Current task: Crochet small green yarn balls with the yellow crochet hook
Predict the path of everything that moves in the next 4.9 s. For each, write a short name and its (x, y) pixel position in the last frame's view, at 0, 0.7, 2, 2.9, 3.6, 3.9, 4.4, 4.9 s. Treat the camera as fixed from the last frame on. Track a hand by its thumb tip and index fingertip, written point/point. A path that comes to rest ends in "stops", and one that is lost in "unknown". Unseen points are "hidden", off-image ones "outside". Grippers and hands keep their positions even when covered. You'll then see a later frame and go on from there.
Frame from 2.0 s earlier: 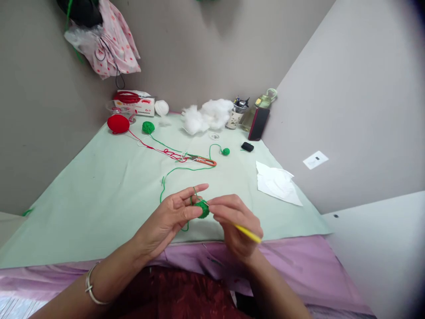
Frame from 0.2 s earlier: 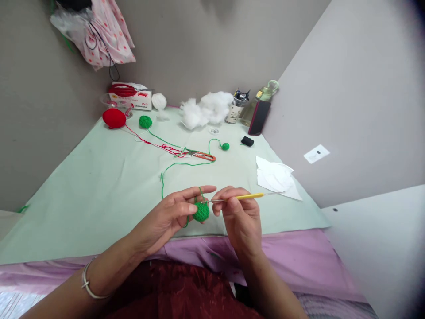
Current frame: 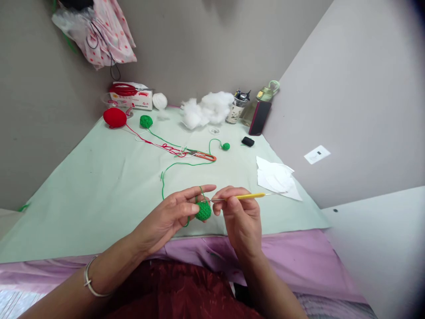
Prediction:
yellow crochet hook: (248, 197) (241, 193) (254, 208) (252, 201) (239, 198) (236, 196) (243, 193) (252, 210)
left hand: (204, 206)/(216, 187) (209, 210)/(208, 182) (206, 211)/(210, 186) (199, 199)/(212, 189) (212, 214)/(212, 186) (213, 213)/(212, 185) (210, 218)/(213, 190) (211, 217)/(213, 190)
right hand: (229, 197)/(221, 198) (227, 192)/(219, 196) (227, 205)/(219, 203) (232, 198)/(225, 198) (220, 196)/(214, 196) (220, 194)/(214, 195) (227, 197)/(218, 201) (225, 212)/(212, 215)

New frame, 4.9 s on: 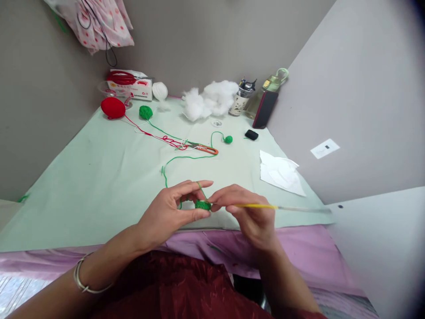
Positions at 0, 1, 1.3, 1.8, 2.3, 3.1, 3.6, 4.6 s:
yellow crochet hook: (256, 206) (243, 198) (244, 223) (253, 191) (247, 211) (242, 187) (238, 223) (223, 236)
green crocheted ball in progress: (203, 206) (206, 203) (207, 205) (203, 204) (209, 210) (202, 208) (199, 207) (204, 193)
left hand: (213, 211)/(215, 183) (212, 204)/(212, 176) (210, 200)/(216, 182) (207, 202)/(215, 185) (217, 219)/(216, 182) (214, 216)/(219, 187) (211, 212)/(216, 192) (208, 196)/(205, 169)
right hand: (228, 207)/(214, 209) (221, 196)/(213, 196) (217, 203)/(209, 197) (236, 192)/(227, 194) (216, 203)/(211, 202) (225, 194)/(216, 199) (213, 213)/(201, 213) (215, 207)/(203, 200)

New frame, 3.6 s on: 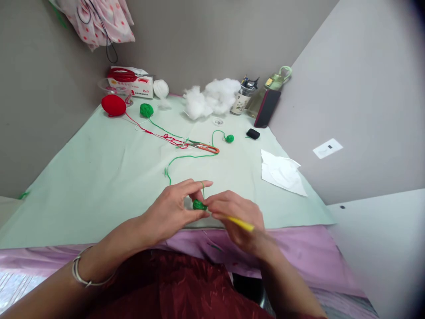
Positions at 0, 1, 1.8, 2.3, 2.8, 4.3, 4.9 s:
yellow crochet hook: (239, 222) (223, 236) (252, 223) (250, 222) (251, 192) (260, 223) (255, 221)
green crocheted ball in progress: (200, 206) (205, 191) (206, 200) (205, 201) (195, 206) (214, 207) (208, 217)
left hand: (212, 211)/(217, 191) (209, 195)/(206, 168) (212, 205)/(210, 172) (209, 206)/(216, 181) (193, 212)/(218, 190) (215, 206)/(218, 173) (209, 218)/(216, 182)
right hand: (214, 212)/(202, 212) (216, 206)/(204, 199) (222, 203)/(213, 201) (221, 203)/(216, 199) (234, 193)/(227, 197) (227, 206)/(219, 204) (225, 212)/(214, 211)

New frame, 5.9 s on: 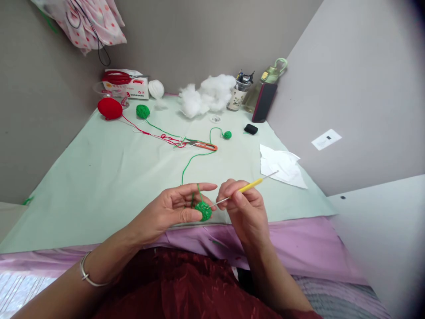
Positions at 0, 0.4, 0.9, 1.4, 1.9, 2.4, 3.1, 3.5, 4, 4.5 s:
yellow crochet hook: (247, 187) (248, 195) (251, 190) (221, 248) (260, 206) (232, 242) (255, 193) (254, 191) (244, 213) (235, 198)
green crocheted ball in progress: (203, 210) (200, 204) (199, 204) (206, 201) (199, 203) (207, 203) (201, 204) (200, 208) (204, 206) (195, 207)
left hand: (205, 215)/(215, 187) (213, 214)/(214, 177) (212, 211)/(214, 179) (208, 200)/(209, 175) (209, 211)/(208, 173) (213, 209)/(213, 179) (198, 202)/(212, 185) (197, 203)/(213, 185) (212, 214)/(213, 180) (211, 214)/(211, 180)
right hand: (232, 193)/(225, 197) (225, 197)/(217, 197) (228, 195)/(217, 201) (210, 214)/(194, 217) (229, 202)/(222, 200) (215, 213)/(205, 206) (234, 194)/(228, 194) (234, 192)/(228, 194) (214, 204)/(204, 202) (212, 199)/(204, 198)

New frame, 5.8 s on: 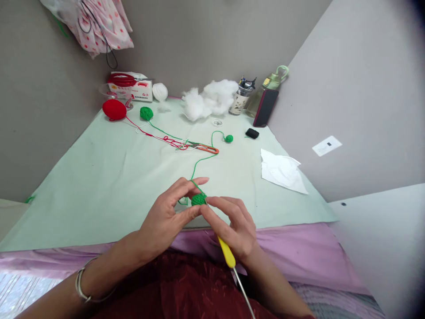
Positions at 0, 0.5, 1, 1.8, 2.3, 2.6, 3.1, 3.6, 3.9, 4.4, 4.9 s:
yellow crochet hook: (226, 250) (237, 264) (268, 228) (250, 226) (251, 211) (253, 211) (250, 225) (248, 198) (249, 195) (248, 206) (252, 196)
green crocheted ball in progress: (199, 200) (208, 214) (201, 209) (206, 210) (201, 206) (202, 204) (203, 204) (195, 207) (202, 209) (206, 211) (203, 208)
left hand: (208, 204)/(210, 183) (209, 214)/(217, 186) (204, 212)/(209, 180) (205, 205)/(213, 185) (200, 196)/(213, 183) (198, 194)/(212, 186) (203, 199)/(206, 178) (196, 191)/(212, 182) (202, 198)/(214, 181) (210, 214)/(207, 172) (207, 214)/(205, 172)
right hand: (211, 216)/(194, 213) (218, 228)/(204, 229) (232, 217)/(226, 214) (217, 207)/(210, 204) (224, 206)/(218, 202) (226, 204)/(220, 202) (218, 208)/(213, 203) (228, 198)/(223, 198) (233, 198)/(225, 200) (223, 206)/(216, 205) (231, 200)/(221, 203)

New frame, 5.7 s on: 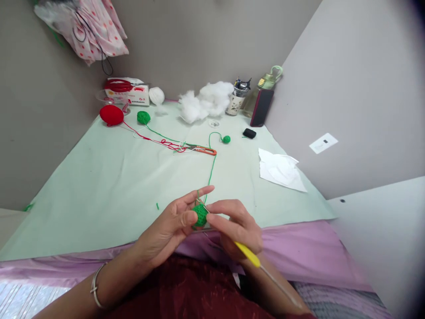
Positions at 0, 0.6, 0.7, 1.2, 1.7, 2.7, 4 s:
left hand: (202, 211)/(213, 188) (205, 219)/(204, 180) (206, 218)/(203, 179) (204, 210)/(207, 186) (206, 216)/(210, 190) (207, 218)/(207, 183) (196, 208)/(207, 189)

